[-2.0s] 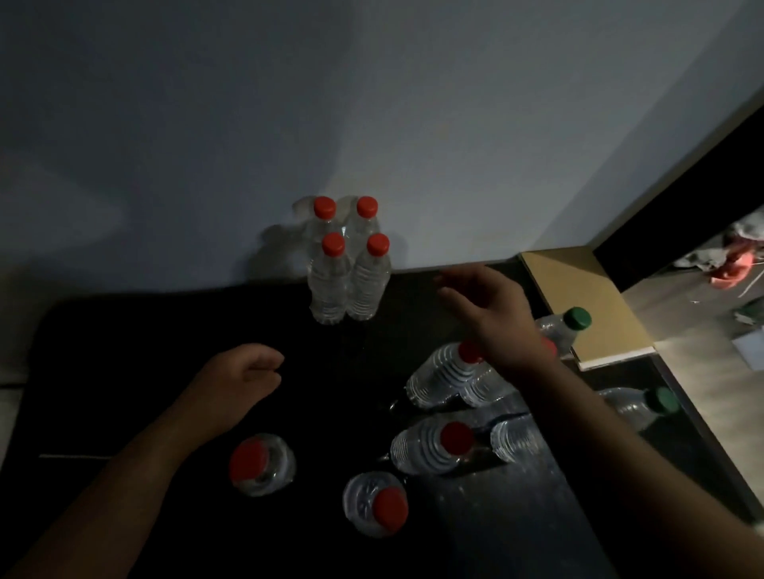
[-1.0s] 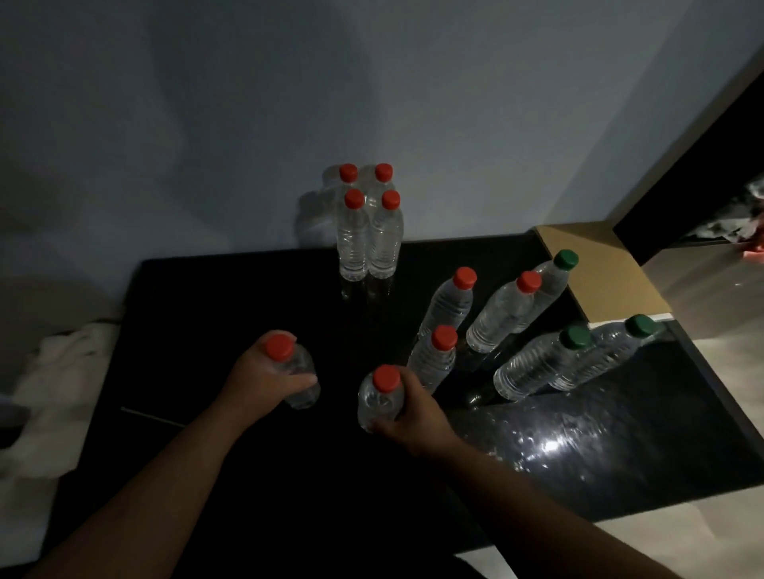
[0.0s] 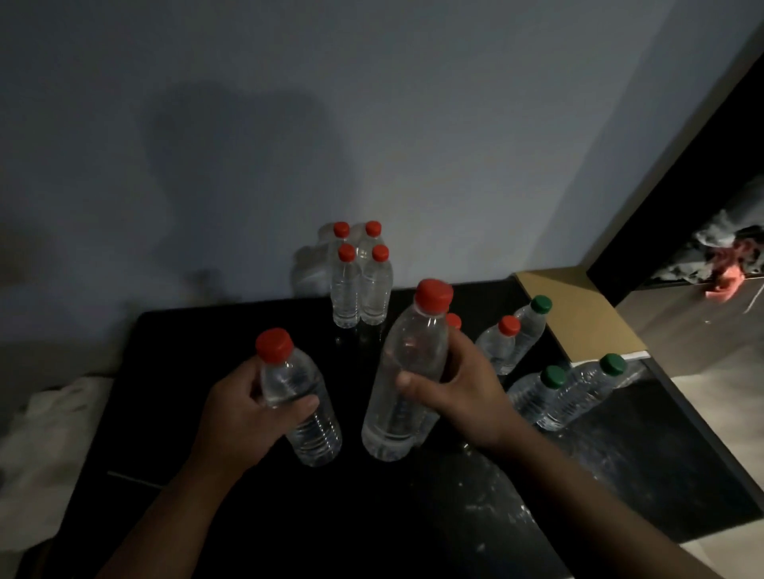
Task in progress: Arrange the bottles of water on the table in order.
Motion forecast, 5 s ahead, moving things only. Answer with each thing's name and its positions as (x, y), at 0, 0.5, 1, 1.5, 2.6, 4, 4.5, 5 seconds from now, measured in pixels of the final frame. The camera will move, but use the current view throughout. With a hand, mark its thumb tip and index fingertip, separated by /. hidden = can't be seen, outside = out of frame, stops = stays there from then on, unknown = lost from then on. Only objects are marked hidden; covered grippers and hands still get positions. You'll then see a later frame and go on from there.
red-capped water bottle: (298, 400) (359, 252) (420, 216) (406, 251) (397, 264) (394, 256) stops
red-capped water bottle: (408, 372) (462, 256) (470, 228) (442, 256) (419, 262) stops
red-capped water bottle: (452, 326) (452, 326) (452, 326) (452, 326) (452, 326) (452, 326) (436, 350) (437, 356)
left hand: (321, 403)/(302, 370) (383, 232)/(370, 207) (444, 207)/(432, 178) (423, 241)/(414, 219) (411, 248)/(401, 226) (454, 273)/(451, 272) (443, 399)/(448, 373) (438, 423)/(423, 386)
right hand: (399, 380)/(410, 339) (456, 230)/(466, 203) (468, 218)/(471, 195) (439, 253)/(439, 231) (421, 272)/(424, 256) (468, 284)/(457, 278) (439, 340)/(445, 317) (431, 360)/(447, 330)

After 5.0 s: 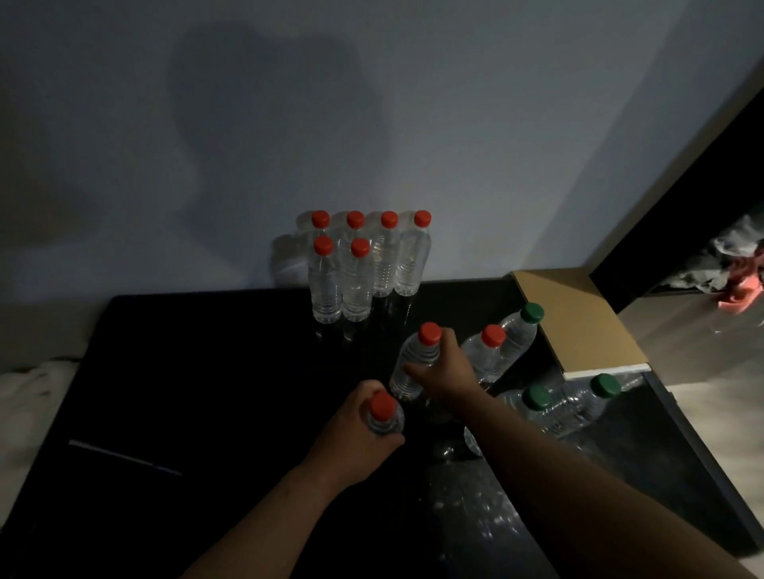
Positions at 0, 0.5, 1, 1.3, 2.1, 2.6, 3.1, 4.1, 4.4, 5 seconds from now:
red-capped water bottle: (383, 418) (345, 395) (383, 311) (416, 285) (410, 266) (398, 271) (402, 277) stops
red-capped water bottle: (415, 362) (423, 353) (450, 291) (465, 262) (436, 276) (420, 275) (420, 273) (426, 276) stops
green-capped water bottle: (506, 418) (506, 418) (506, 418) (506, 418) (506, 418) (506, 418) (506, 418) (506, 418) (506, 418) (473, 411)
left hand: (405, 440)/(391, 400) (364, 399)/(348, 372) (405, 312)/(391, 285) (430, 290)/(425, 269) (419, 264)/(409, 247) (411, 267)/(397, 231) (365, 288)/(322, 270) (359, 300)/(319, 300) (426, 343)/(408, 333) (487, 368)/(468, 332)
right hand: (406, 368)/(426, 336) (413, 354)/(436, 326) (446, 285)/(468, 254) (461, 255)/(480, 225) (438, 274)/(443, 253) (420, 271)/(426, 248) (416, 276)/(421, 254) (478, 287)/(476, 277) (536, 353)/(533, 342) (503, 426)/(521, 393)

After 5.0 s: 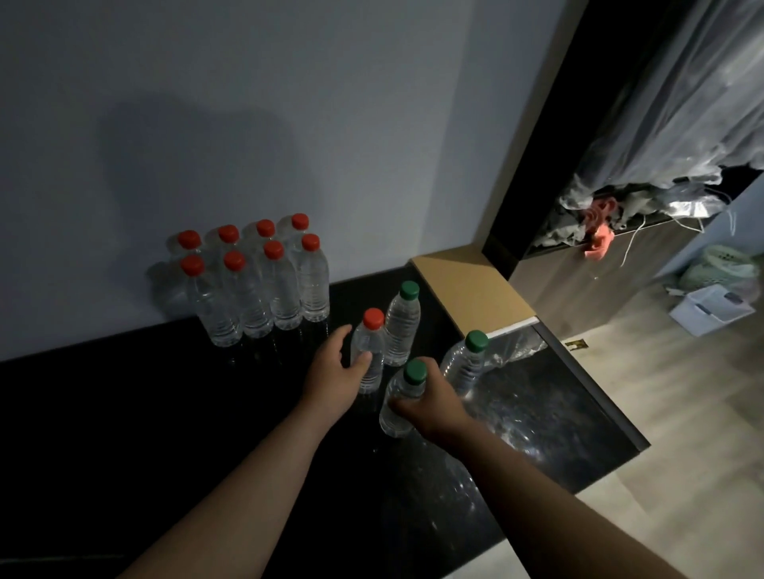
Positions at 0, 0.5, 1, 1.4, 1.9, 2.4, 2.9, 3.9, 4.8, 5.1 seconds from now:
red-capped water bottle: (368, 350) (364, 353) (340, 395) (345, 378) (355, 318) (345, 209) (339, 239) (322, 275) (322, 269) (318, 255)
green-capped water bottle: (403, 399) (401, 399) (417, 407) (453, 379) (466, 294) (441, 185) (393, 222) (354, 265) (352, 249) (352, 249)
left hand: (369, 351)/(350, 321) (394, 355)/(374, 327) (382, 391)/(363, 373) (407, 383)/(400, 357) (430, 300)/(414, 267) (390, 148)/(377, 127) (364, 194)/(355, 185) (343, 234)/(326, 221) (351, 220)/(335, 197) (396, 219)/(388, 213)
right hand: (390, 401)/(405, 367) (398, 403)/(406, 364) (429, 418)/(431, 380) (493, 385)/(490, 343) (505, 266)/(505, 246) (452, 144)/(452, 128) (392, 197)/(391, 186) (356, 265)/(361, 260) (390, 265)/(393, 263) (436, 282)/(430, 275)

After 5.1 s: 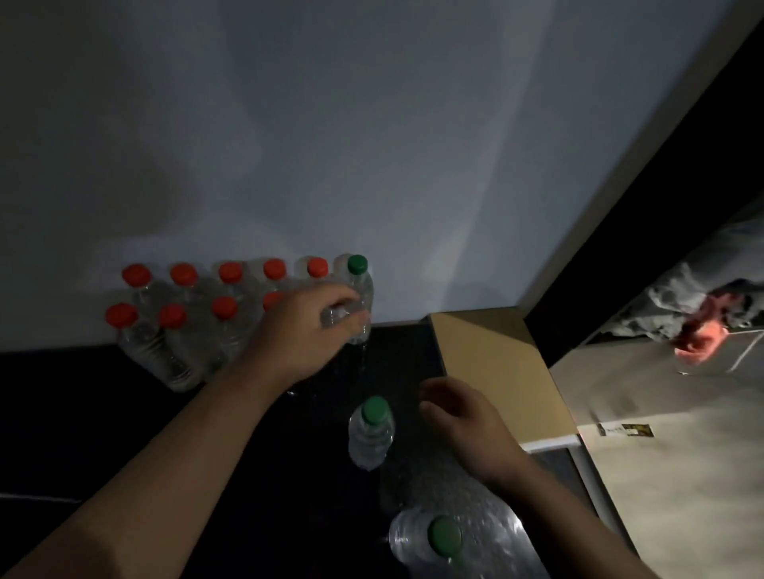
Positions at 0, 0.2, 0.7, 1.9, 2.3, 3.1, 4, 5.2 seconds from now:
green-capped water bottle: (371, 432) (371, 432) (370, 438) (330, 329) (326, 329) (325, 330) (298, 325) (298, 325)
green-capped water bottle: (425, 537) (425, 537) (423, 532) (365, 333) (361, 330) (359, 327) (355, 326) (314, 316)
left hand: (368, 317)/(363, 301) (383, 401)/(382, 360) (388, 467)/(373, 414) (332, 349)/(317, 309) (331, 339)/(323, 282) (326, 340)/(320, 289) (188, 357)/(157, 323) (212, 368)/(149, 341)
right hand: (419, 406)/(416, 390) (443, 495)/(433, 483) (407, 565)/(424, 508) (348, 327)/(372, 313) (341, 338)/(363, 312) (339, 335)/(363, 325) (335, 336)/(360, 288) (230, 342)/(213, 301)

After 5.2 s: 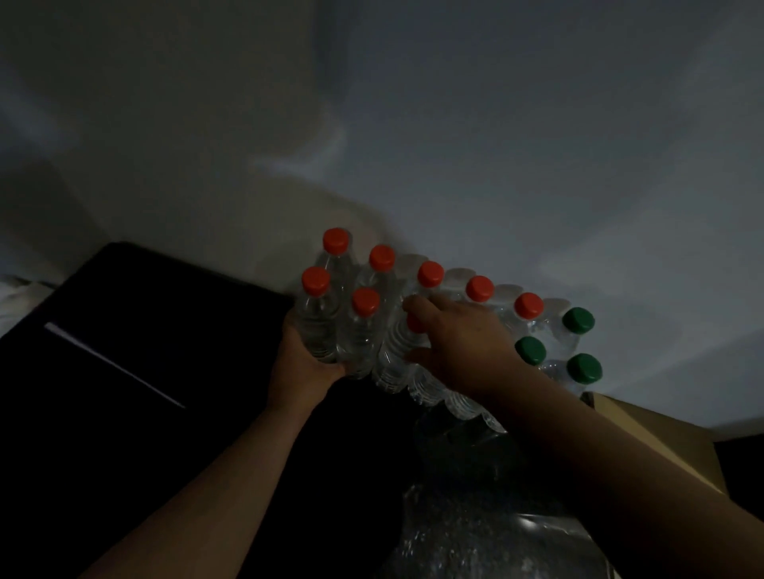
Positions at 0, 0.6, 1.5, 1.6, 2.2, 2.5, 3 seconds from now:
red-capped water bottle: (400, 350) (394, 368) stops
left hand: (362, 367)/(310, 310) (367, 351)/(319, 308) (475, 381)/(488, 304) (474, 381)/(484, 307) (388, 311)/(362, 255) (361, 371)/(334, 313) (363, 366)/(318, 316)
right hand: (406, 356)/(405, 303) (354, 327)/(361, 276) (514, 391)/(525, 326) (511, 386)/(529, 308) (464, 346)/(481, 280) (359, 349)/(333, 286) (357, 340)/(351, 287)

